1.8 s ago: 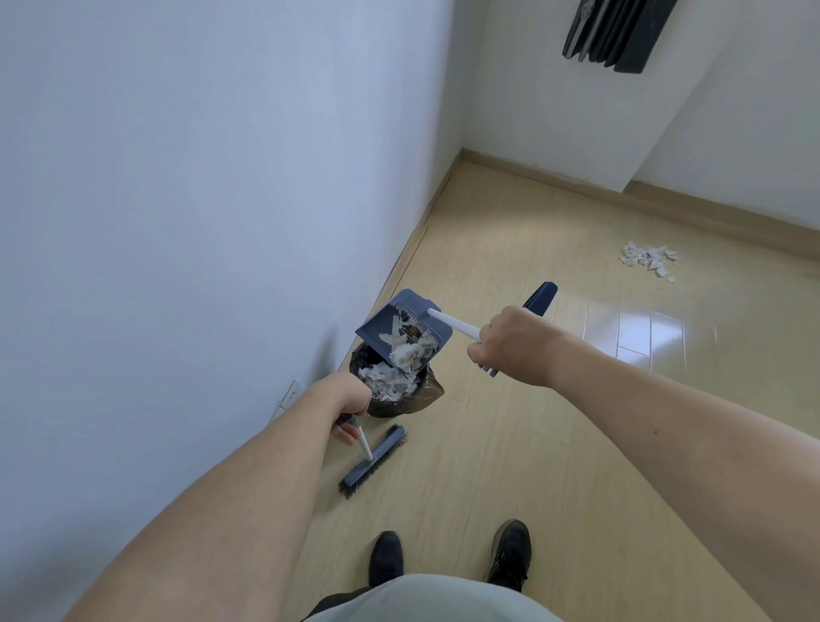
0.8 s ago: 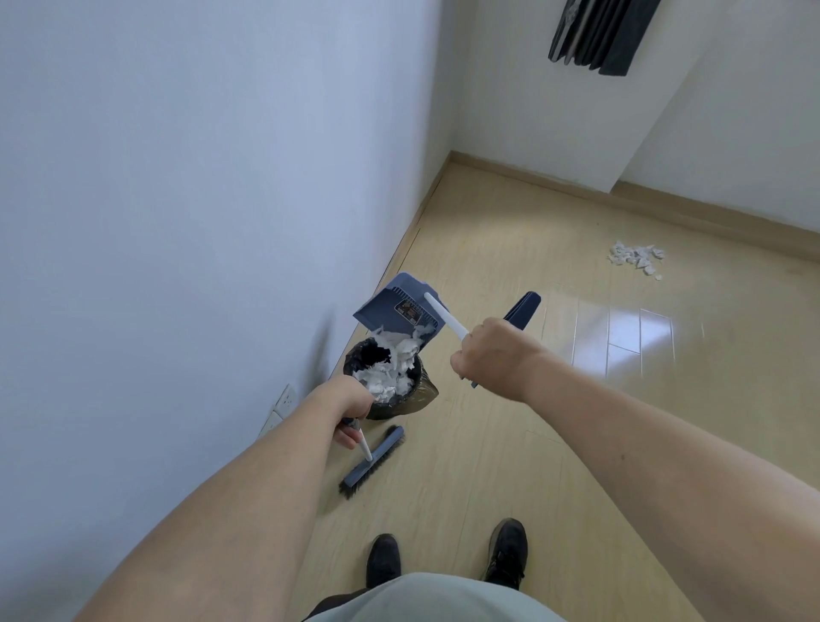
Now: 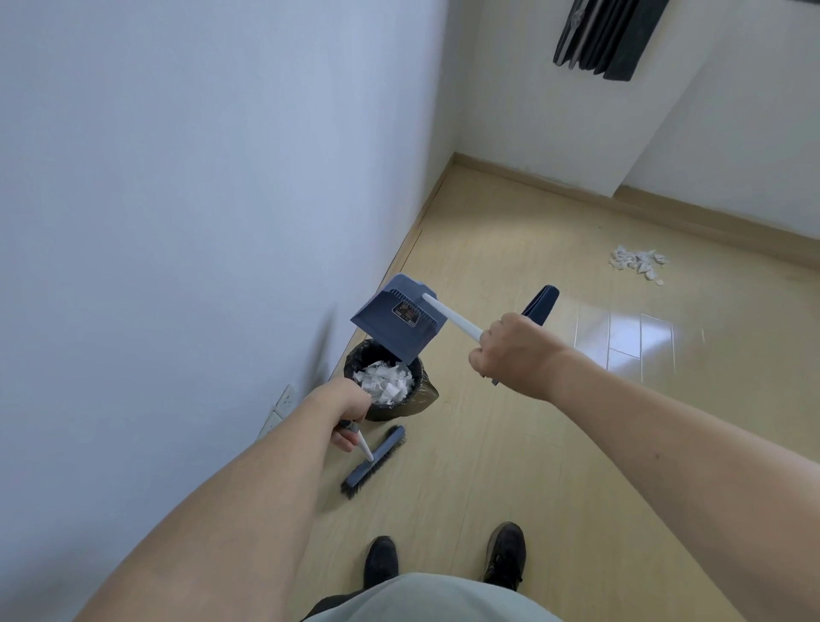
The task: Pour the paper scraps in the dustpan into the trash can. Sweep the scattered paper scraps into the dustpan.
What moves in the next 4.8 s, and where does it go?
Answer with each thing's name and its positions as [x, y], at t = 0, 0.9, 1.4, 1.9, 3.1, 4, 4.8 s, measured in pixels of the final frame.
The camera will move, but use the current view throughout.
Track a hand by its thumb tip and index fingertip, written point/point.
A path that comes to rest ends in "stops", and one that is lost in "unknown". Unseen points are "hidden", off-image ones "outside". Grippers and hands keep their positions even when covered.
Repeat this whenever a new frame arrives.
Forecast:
blue dustpan with long white handle: [404, 315] [481, 289] [579, 276] [511, 224] [450, 220] [449, 254] [428, 265]
blue broom with white handle: [370, 458] [416, 439] [523, 327] [453, 251] [408, 227] [403, 257] [367, 287]
left hand: [345, 413]/[351, 417] [396, 410]/[403, 413] [471, 337]/[471, 341] [420, 277]/[416, 280] [378, 257]/[377, 259] [377, 283]/[378, 291] [351, 314]/[353, 312]
right hand: [495, 353]/[495, 354] [569, 318]/[560, 320] [634, 290]/[634, 284] [556, 237]/[556, 234] [504, 226]/[505, 224] [495, 249]/[495, 245] [472, 256]/[468, 253]

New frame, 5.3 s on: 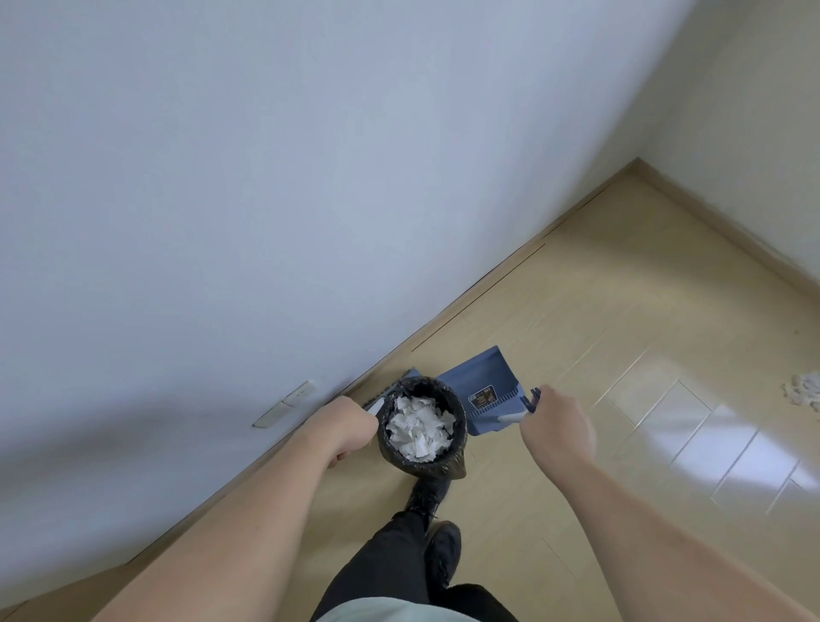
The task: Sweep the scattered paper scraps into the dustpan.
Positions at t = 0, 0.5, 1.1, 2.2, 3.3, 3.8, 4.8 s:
blue dustpan with long white handle: [486, 394] [490, 398] [504, 367] [645, 425] outside outside outside
blue broom with white handle: [381, 403] [367, 365] [466, 312] [689, 385] outside outside outside
left hand: [356, 433]/[359, 439] [347, 398]/[348, 398] [428, 334]/[434, 340] [619, 379]/[614, 383] [815, 321]/outside outside outside
right hand: [546, 416]/[539, 414] [554, 425]/[553, 415] [574, 413]/[571, 408] [713, 481]/[711, 474] outside outside outside

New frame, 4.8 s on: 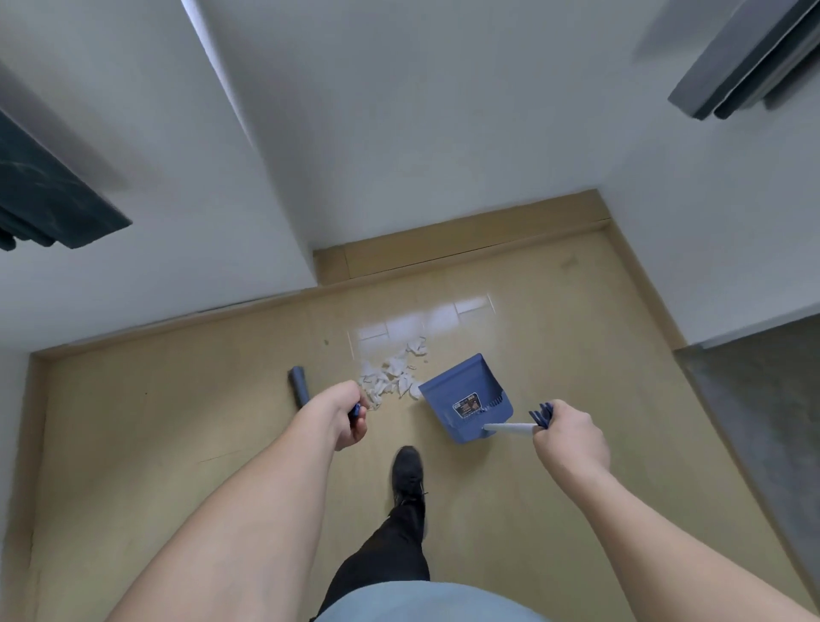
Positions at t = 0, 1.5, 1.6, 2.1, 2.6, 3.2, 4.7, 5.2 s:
blue dustpan with long white handle: [468, 401] [582, 377] [582, 377] [559, 363] [572, 370] [571, 375] [577, 354] [673, 332]
blue broom with white handle: [301, 391] [519, 375] [516, 368] [483, 321] [496, 336] [524, 349] [500, 351] [610, 343]
bunch of white paper scraps: [393, 375] [393, 375] [393, 375] [393, 375] [523, 350] [550, 343] [579, 352] [676, 333]
left hand: [365, 416]/[363, 410] [533, 427]/[535, 418] [523, 422]/[523, 413] [487, 373]/[483, 376] [467, 406]/[457, 410] [524, 399]/[533, 399] [508, 403]/[504, 408] [636, 389]/[636, 391]
right hand: [547, 423]/[543, 420] [633, 370]/[622, 367] [632, 368]/[624, 367] [613, 366]/[605, 366] [623, 365]/[615, 364] [622, 370]/[615, 368] [651, 342]/[646, 341] [773, 323]/[771, 323]

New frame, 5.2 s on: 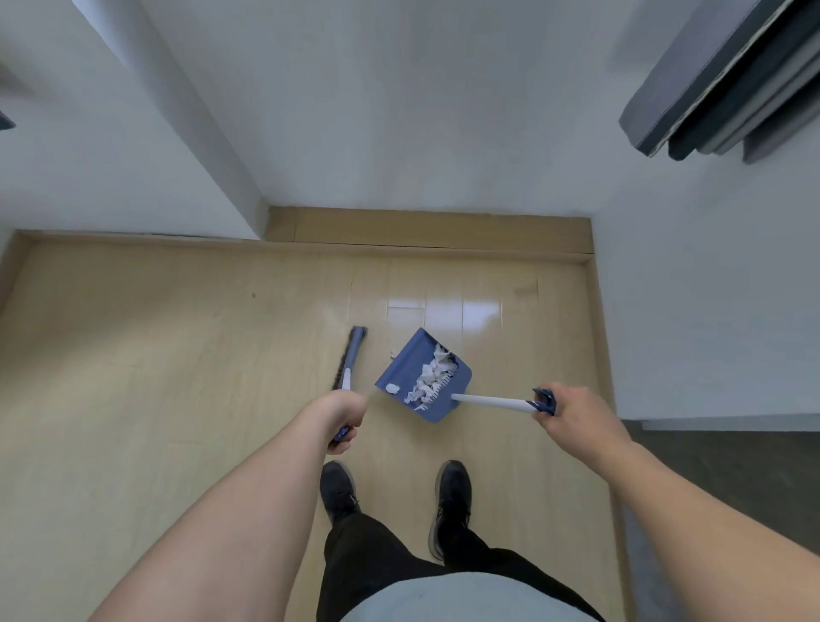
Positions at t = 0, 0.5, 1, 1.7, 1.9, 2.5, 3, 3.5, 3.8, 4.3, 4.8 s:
blue dustpan with long white handle: [428, 378] [499, 400] [504, 398] [493, 398] [488, 397] [494, 397] [495, 389] [494, 401] [480, 414] [377, 425] [212, 495]
blue broom with white handle: [348, 365] [385, 351] [472, 375] [477, 376] [464, 360] [486, 372] [443, 341] [476, 384] [453, 393] [313, 413] [124, 494]
bunch of white paper scraps: [430, 380] [495, 400] [495, 396] [486, 395] [484, 396] [488, 395] [489, 392] [487, 399] [476, 409] [386, 412] [251, 465]
left hand: [346, 422]/[352, 425] [358, 395]/[355, 392] [410, 410]/[405, 413] [399, 399]/[396, 403] [395, 390]/[390, 395] [402, 411]/[401, 413] [406, 401]/[403, 404] [416, 444]/[417, 447] [390, 464]/[386, 463] [281, 500]/[285, 492] [101, 561]/[117, 552]
right hand: [538, 407]/[538, 405] [556, 419]/[556, 420] [550, 412]/[543, 409] [530, 405]/[529, 397] [531, 407]/[529, 399] [531, 400]/[529, 388] [531, 400]/[530, 388] [529, 410]/[531, 405] [516, 429]/[517, 422] [427, 444]/[422, 439] [280, 489]/[274, 479]

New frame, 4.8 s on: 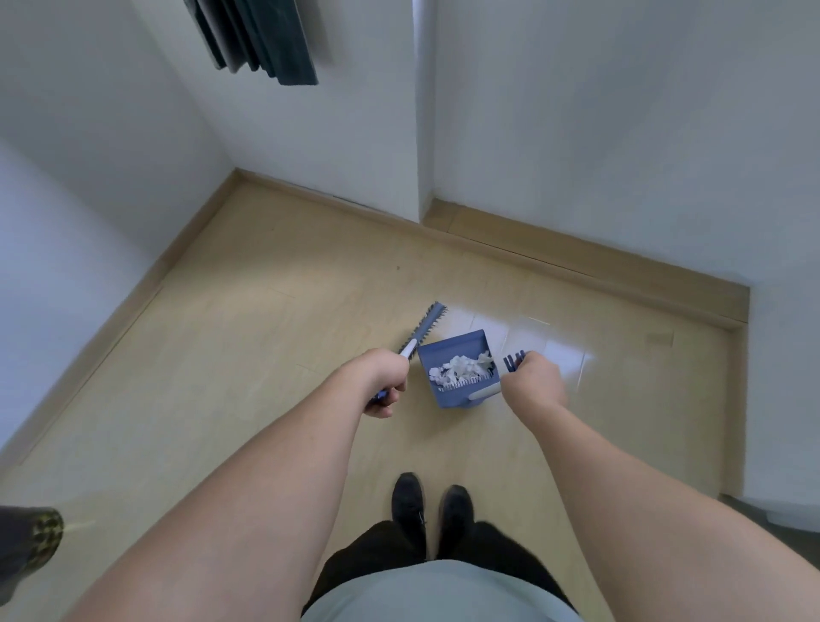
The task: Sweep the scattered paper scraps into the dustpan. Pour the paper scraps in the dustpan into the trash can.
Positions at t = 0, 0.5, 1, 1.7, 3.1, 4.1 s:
blue dustpan with long white handle: [460, 371] [381, 387] [231, 382] [111, 465] outside outside
blue broom with white handle: [416, 340] [334, 363] [174, 364] [26, 453] outside outside
bunch of white paper scraps: [461, 371] [388, 386] [253, 381] [146, 454] outside outside
left hand: [392, 381]/[397, 382] [310, 396]/[317, 398] [147, 390]/[148, 393] [0, 493]/outside outside outside
right hand: [521, 382]/[515, 374] [437, 382]/[433, 377] [279, 374]/[276, 369] [173, 449]/[167, 446] outside outside

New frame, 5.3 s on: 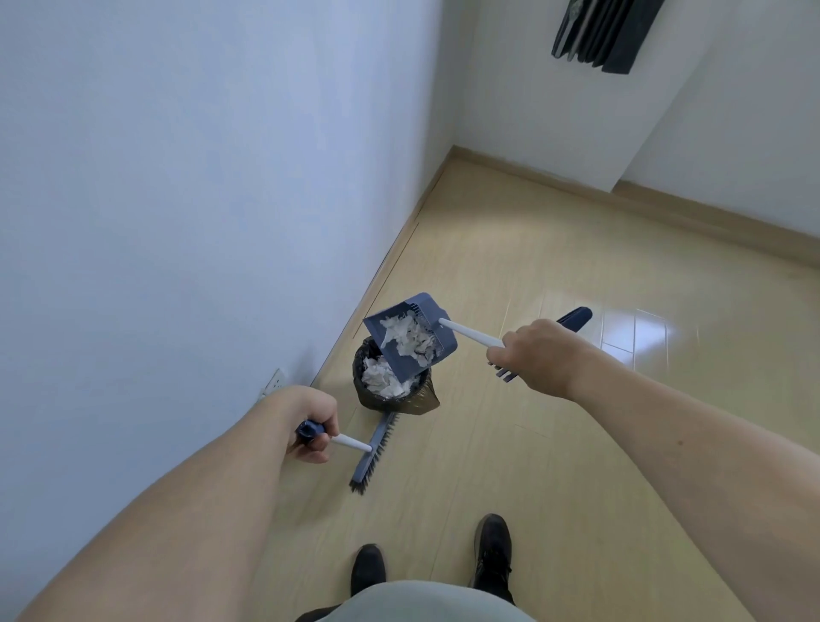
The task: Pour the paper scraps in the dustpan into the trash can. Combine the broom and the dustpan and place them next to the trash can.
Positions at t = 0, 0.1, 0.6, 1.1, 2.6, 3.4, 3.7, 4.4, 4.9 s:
blue dustpan with long white handle: [415, 335] [414, 335] [404, 329] [384, 335] [419, 318] [566, 310] [528, 256] [470, 209] [418, 240]
blue broom with white handle: [370, 449] [366, 449] [328, 445] [317, 443] [333, 467] [516, 370] [491, 298] [428, 213] [401, 202]
bunch of white paper scraps: [410, 336] [409, 337] [402, 352] [379, 374] [399, 371] stops
left hand: [327, 434]/[322, 441] [323, 434]/[318, 441] [312, 423]/[309, 433] [301, 425]/[302, 432] [328, 432]/[330, 436] [477, 354]/[468, 358] [477, 283]/[475, 291] [414, 200]/[413, 208] [401, 185]/[401, 201]
right hand: [520, 350]/[497, 349] [517, 348]/[497, 350] [504, 349]/[487, 358] [465, 368]/[458, 376] [503, 340]/[484, 332] [623, 296]/[615, 292] [599, 248]/[593, 243] [510, 204]/[505, 201] [450, 233]/[445, 231]

